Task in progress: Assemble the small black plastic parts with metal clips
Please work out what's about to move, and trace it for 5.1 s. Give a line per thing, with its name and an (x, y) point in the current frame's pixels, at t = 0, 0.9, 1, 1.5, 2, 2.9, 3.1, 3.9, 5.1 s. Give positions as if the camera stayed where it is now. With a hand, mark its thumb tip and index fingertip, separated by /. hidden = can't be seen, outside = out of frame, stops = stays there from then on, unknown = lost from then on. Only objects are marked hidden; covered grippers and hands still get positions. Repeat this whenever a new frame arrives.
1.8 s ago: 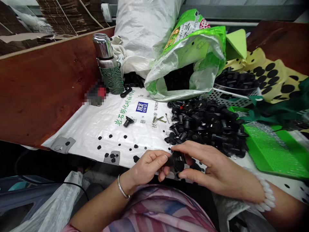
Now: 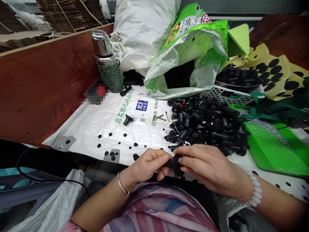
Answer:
black plastic flanged part with metal clip: (174, 165) (171, 158) (171, 158) (175, 158) (174, 161) (177, 159) (179, 157) (175, 143) (175, 149)
left hand: (171, 155)/(172, 166) (179, 168)/(175, 146) (176, 165)/(174, 147) (178, 163)/(177, 161) (174, 167)/(173, 168) (174, 165)/(174, 155) (176, 163)/(177, 155) (172, 151)/(173, 140) (170, 161)/(186, 150)
right hand: (185, 164)/(180, 163) (181, 158)/(177, 158) (181, 158)/(176, 158) (186, 158)/(181, 157) (183, 161)/(177, 157) (186, 159)/(182, 160) (189, 157)/(185, 159) (187, 144)/(181, 135) (178, 155)/(173, 150)

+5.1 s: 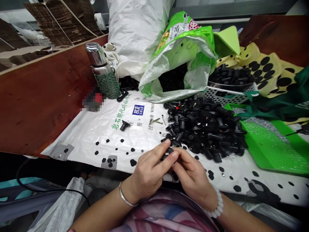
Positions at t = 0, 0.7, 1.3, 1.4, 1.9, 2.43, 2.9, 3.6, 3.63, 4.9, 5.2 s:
black plastic flanged part with metal clip: (168, 153) (172, 153) (162, 152) (161, 152) (157, 150) (157, 148) (167, 168) (173, 170) (173, 170) (177, 180) (177, 188)
left hand: (164, 165)/(178, 154) (166, 169)/(177, 156) (156, 155)/(161, 144) (155, 154)/(159, 141) (152, 155)/(156, 142) (154, 159)/(151, 137) (175, 189)/(175, 155) (179, 185)/(179, 152) (178, 185)/(179, 152) (194, 202)/(194, 149) (197, 216)/(200, 173)
right hand: (173, 159)/(168, 154) (172, 164)/(166, 160) (163, 157)/(159, 160) (161, 157)/(157, 155) (159, 149)/(160, 160) (161, 151)/(157, 153) (167, 171)/(162, 177) (174, 175)/(168, 164) (174, 175)/(169, 164) (178, 174)/(170, 173) (172, 184)/(162, 168)

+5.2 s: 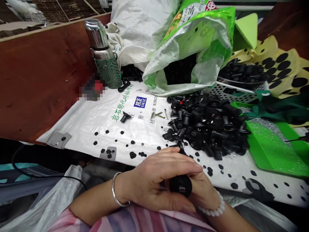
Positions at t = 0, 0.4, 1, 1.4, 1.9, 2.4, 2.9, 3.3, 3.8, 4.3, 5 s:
black plastic flanged part with metal clip: (180, 185) (176, 186) (178, 171) (178, 160) (172, 154) (174, 159) (174, 162) (176, 177) (151, 149) (139, 118) (139, 120)
left hand: (202, 216)/(209, 172) (203, 217)/(197, 181) (183, 178)/(193, 153) (171, 161)/(184, 148) (166, 151)/(176, 140) (167, 154)/(177, 144) (171, 157)/(181, 149) (194, 217)/(191, 150) (161, 153)/(159, 134) (146, 132)/(145, 122) (144, 135)/(144, 126)
right hand: (174, 179)/(164, 163) (178, 180)/(170, 177) (181, 173)/(179, 160) (183, 164)/(182, 154) (176, 159)/(168, 148) (177, 164)/(174, 152) (180, 162)/(173, 160) (179, 175)/(173, 164) (169, 168)/(164, 150) (180, 138)/(176, 130) (178, 133)/(173, 134)

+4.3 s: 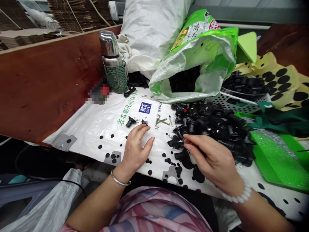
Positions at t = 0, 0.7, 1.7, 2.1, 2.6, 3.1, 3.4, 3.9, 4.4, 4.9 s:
black plastic flanged part with metal clip: hidden hidden hidden hidden hidden hidden hidden hidden (177, 130) (209, 155)
left hand: (152, 138)/(151, 128) (150, 141)/(150, 132) (152, 141)/(152, 134) (151, 140)/(153, 134) (152, 141)/(153, 135) (151, 141)/(153, 136) (152, 141)/(153, 135) (177, 134)/(178, 123) (173, 127)/(180, 122) (205, 156)/(218, 144)
right hand: (188, 146)/(183, 137) (185, 140)/(179, 142) (191, 138)/(183, 133) (205, 124)/(201, 118) (200, 125)/(197, 120) (205, 123)/(201, 118) (236, 136)/(232, 130) (223, 170)/(217, 163) (235, 176)/(231, 169) (209, 162)/(200, 152)

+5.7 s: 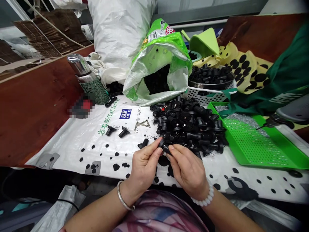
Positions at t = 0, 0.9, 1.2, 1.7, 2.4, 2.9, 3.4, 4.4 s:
black plastic flanged part with metal clip: (164, 148) (164, 150) (168, 155) (169, 159) (174, 159) (173, 161) (165, 162) (154, 160)
left hand: (161, 150)/(163, 138) (158, 152)/(161, 140) (160, 156)/(167, 144) (171, 170)/(168, 148) (181, 169)/(170, 149) (168, 158)/(172, 145) (158, 156)/(167, 147) (144, 163)/(153, 150)
right hand: (171, 155)/(168, 148) (166, 156)/(162, 153) (172, 159)/(164, 156) (171, 167)/(168, 154) (174, 166)/(172, 156) (172, 167)/(172, 155) (171, 166)/(167, 155) (152, 159)/(149, 166)

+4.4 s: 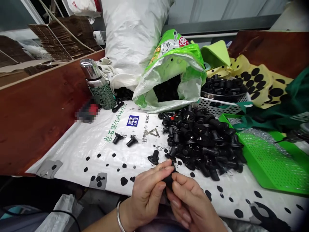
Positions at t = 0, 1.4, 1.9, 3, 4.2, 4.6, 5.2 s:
black plastic flanged part with metal clip: (169, 178) (141, 152) stops
left hand: (163, 185)/(174, 170) (139, 158)/(144, 149) (137, 157)/(140, 146) (136, 149)/(138, 141) (132, 150)/(134, 143) (135, 150)/(135, 141) (134, 149)/(135, 142)
right hand: (171, 179)/(166, 186) (160, 152)/(159, 144) (198, 135)/(199, 129) (174, 123)/(166, 127) (252, 99)/(244, 100) unknown

